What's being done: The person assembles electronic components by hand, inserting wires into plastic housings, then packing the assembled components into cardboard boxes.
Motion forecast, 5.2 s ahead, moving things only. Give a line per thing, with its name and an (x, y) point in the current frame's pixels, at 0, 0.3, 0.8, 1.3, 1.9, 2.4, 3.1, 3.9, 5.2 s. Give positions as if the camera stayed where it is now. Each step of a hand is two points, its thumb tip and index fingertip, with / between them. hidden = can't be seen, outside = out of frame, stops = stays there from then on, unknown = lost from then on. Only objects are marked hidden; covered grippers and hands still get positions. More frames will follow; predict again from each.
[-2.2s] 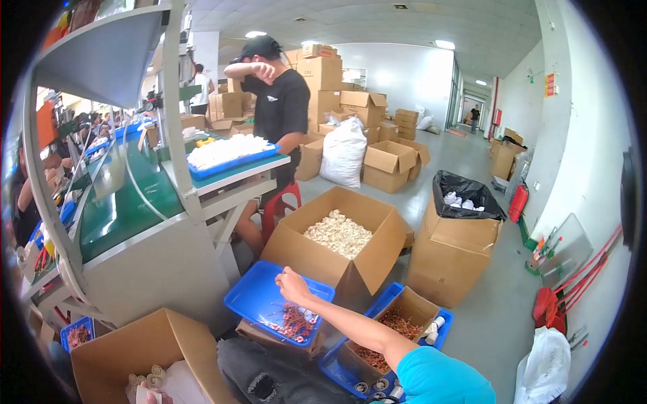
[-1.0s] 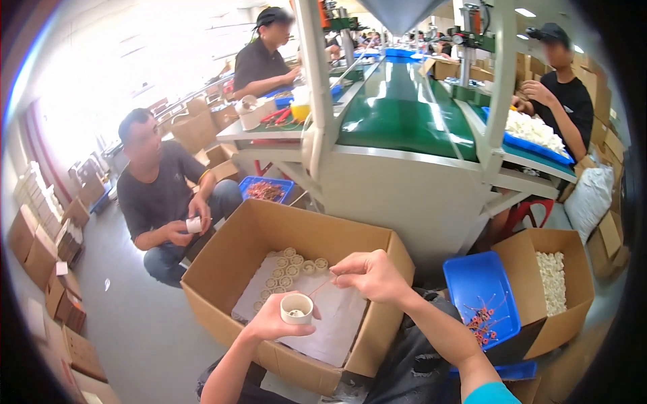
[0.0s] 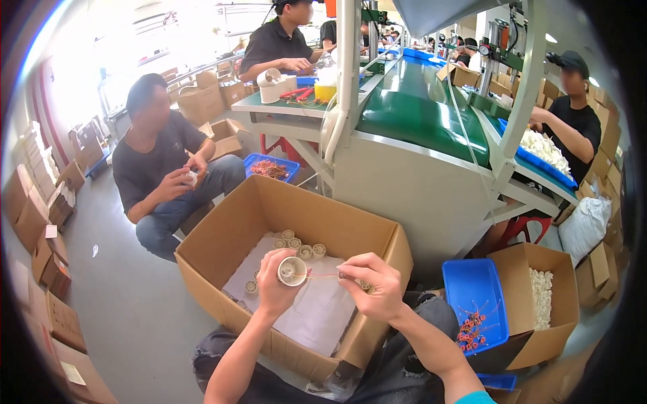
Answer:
white plastic housing: (292, 271) (294, 272) (309, 278) (328, 279) (325, 277) (322, 280) (318, 282) (382, 104) (388, 91)
left hand: (310, 272)/(294, 253) (311, 271)/(295, 254) (314, 278)/(310, 262) (333, 282)/(332, 264) (336, 279)/(332, 261) (333, 285)/(328, 268) (332, 284)/(327, 268) (397, 114)/(382, 85) (350, 292)/(353, 280)
right hand: (343, 280)/(341, 271) (336, 283)/(335, 272) (325, 288)/(323, 279) (328, 284)/(326, 273) (328, 279)/(323, 271) (327, 281)/(320, 276) (323, 282)/(315, 277) (345, 266)/(346, 245) (324, 286)/(323, 260)

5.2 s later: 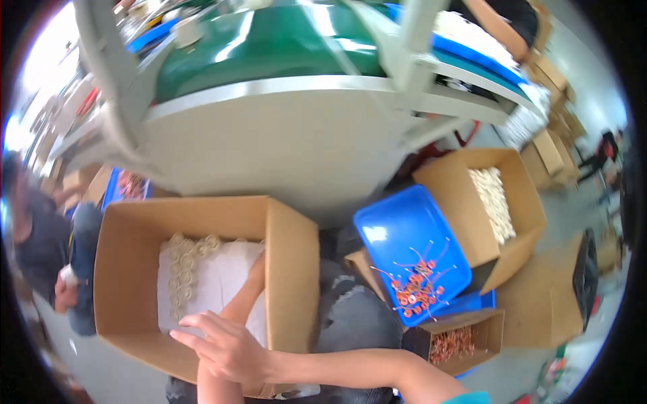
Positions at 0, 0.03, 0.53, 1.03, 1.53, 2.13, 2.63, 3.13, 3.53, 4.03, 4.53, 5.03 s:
white plastic housing: hidden hidden (197, 301) (214, 316) (221, 328) (213, 327) (211, 337) (219, 338) (238, 335) (238, 334) (237, 332) (235, 329)
orange wire with red ring: hidden hidden hidden (449, 240) (382, 271) (235, 312) (226, 343) (222, 348) hidden hidden hidden hidden
left hand: (304, 261)/(303, 247) (307, 263)/(307, 249) (183, 298)/(201, 292) (200, 320)/(214, 300) (247, 329)/(241, 317) (228, 342)/(225, 315) (232, 327)/(197, 319) (238, 327)/(209, 321) (248, 326)/(228, 318) (253, 327)/(231, 318) (250, 324)/(231, 317) (251, 321)/(229, 311)
right hand: (232, 326)/(210, 309) (237, 318)/(217, 301) (412, 245)/(413, 231) (456, 250)/(457, 246) (321, 281)/(312, 273) (245, 313)/(234, 303) (253, 336)/(241, 335) (243, 346)/(230, 347) (239, 342)/(229, 338) (244, 340)/(235, 331) (240, 337)/(232, 330) (236, 333)/(228, 324)

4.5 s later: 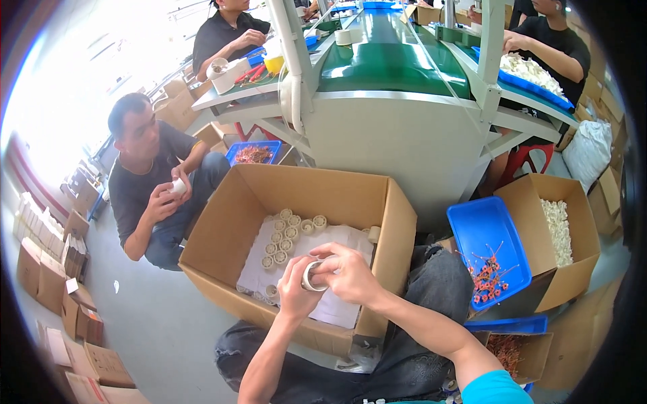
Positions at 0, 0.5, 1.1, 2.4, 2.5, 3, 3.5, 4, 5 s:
white plastic housing: (314, 276) (317, 271) (345, 54) (343, 43) stops
white plastic housing: (374, 234) hidden hidden (363, 242) (353, 235) (303, 269) (317, 267) (315, 273) (328, 268)
orange wire with red ring: hidden hidden hidden hidden hidden hidden (485, 252) (498, 237) hidden
left hand: (325, 275)/(315, 259) (327, 271)/(314, 252) (354, 64)/(337, 47) (368, 246)/(356, 236) (356, 240)/(346, 227) (325, 280)/(320, 250) (318, 272)/(322, 256) (327, 282)/(324, 267) (347, 285)/(335, 260)
right hand: (317, 280)/(311, 273) (315, 275)/(310, 265) (344, 249)/(341, 234) (329, 270)/(324, 259) (329, 262)/(323, 253) (494, 245)/(494, 239) (492, 257)/(494, 257) (505, 246)/(505, 240) (509, 228)/(511, 221)

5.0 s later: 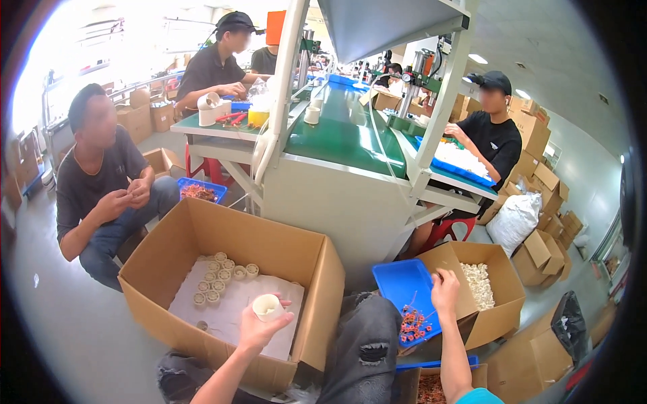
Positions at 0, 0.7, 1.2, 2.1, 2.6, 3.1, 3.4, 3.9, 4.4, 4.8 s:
white plastic housing: (267, 308) (256, 319) (244, 307) (245, 307) (256, 309) (266, 315) (266, 315) (265, 314) (268, 277) (315, 138)
orange wire with red ring: hidden (277, 302) (277, 293) (265, 302) (263, 306) hidden hidden hidden hidden hidden
left hand: (291, 319)/(279, 297) (273, 339)/(270, 325) (257, 306)/(242, 291) (258, 305)/(241, 289) (261, 311)/(253, 293) (270, 317)/(265, 298) (274, 317)/(266, 299) (270, 314)/(262, 298) (276, 286)/(268, 266) (323, 147)/(312, 126)
right hand: (430, 280)/(431, 274) (287, 302)/(281, 293) (292, 294)/(292, 283) (278, 304)/(273, 295) (271, 314)/(270, 304) (268, 319)/(264, 311) (270, 320)/(265, 313) (267, 315)/(262, 310) (285, 278)/(284, 263) (313, 263)/(313, 251)

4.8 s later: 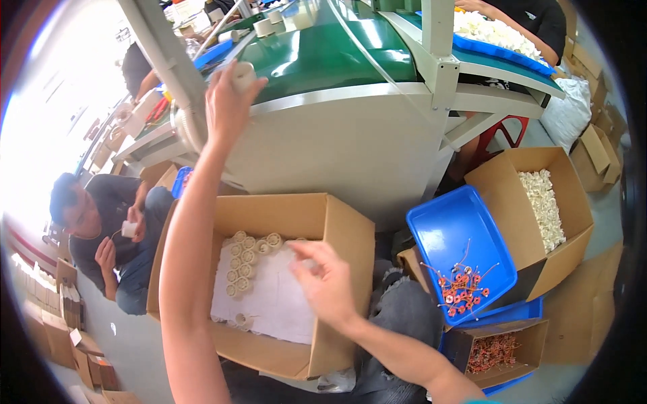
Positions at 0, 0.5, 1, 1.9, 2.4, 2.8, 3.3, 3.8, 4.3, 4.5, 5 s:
white plastic housing: (242, 76) hidden hidden (261, 38) stops
white plastic housing: (242, 321) (242, 321) (245, 321) (261, 321) (263, 333) (255, 333) (266, 337) (258, 345) (259, 349) (260, 349) (266, 331)
orange wire with red ring: hidden hidden hidden hidden (478, 264) (512, 218) (404, 222) (275, 253) (288, 257) stops
left hand: (262, 79)/(236, 61) (263, 62)/(237, 42) (264, 317)/(258, 305) (277, 328)/(260, 295) (276, 320)/(275, 298) (286, 327)/(261, 295) (298, 332)/(269, 305) (294, 333)/(256, 321) (298, 339)/(254, 328) (299, 337)/(254, 328) (295, 330)/(263, 313)
right hand: (292, 263)/(289, 245) (301, 259)/(296, 236) (313, 261)/(308, 239) (415, 236)/(415, 215) (479, 268)/(485, 265) (512, 236)/(513, 229) (416, 249)/(416, 233) (282, 273)/(282, 266) (289, 280)/(290, 276) stops

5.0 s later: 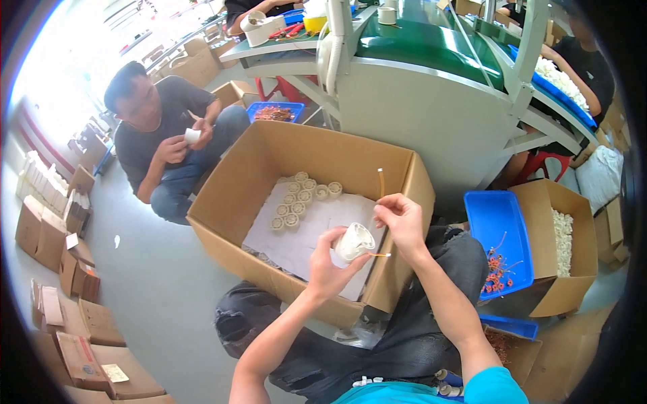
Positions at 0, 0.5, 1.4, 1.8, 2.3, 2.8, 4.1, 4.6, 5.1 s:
white plastic housing: (354, 242) (358, 266) (381, 18) (390, 21) (390, 21) (390, 21) (390, 21) (390, 21) hidden
white plastic housing: hidden hidden hidden hidden hidden hidden (308, 179) (305, 215) (294, 223)
orange wire with red ring: (382, 187) (344, 238) (381, 196) (398, 192) (383, 191) (376, 194) (378, 187) (367, 192) (372, 210)
left hand: (366, 257)/(345, 231) (369, 264)/(367, 241) (389, 31)/(374, 11) (395, 47)/(387, 24) (254, 126)/(247, 109) (278, 203)/(285, 195) (312, 189)/(300, 173) (316, 223)/(303, 202) (295, 222)/(291, 212)
right hand: (376, 207)/(377, 204) (359, 237)/(357, 235) (371, 217)/(374, 214) (388, 209)/(389, 207) (374, 209)/(375, 208) (370, 215)/(371, 213) (371, 209)/(372, 207) (377, 210)/(376, 205) (370, 213)/(367, 206)

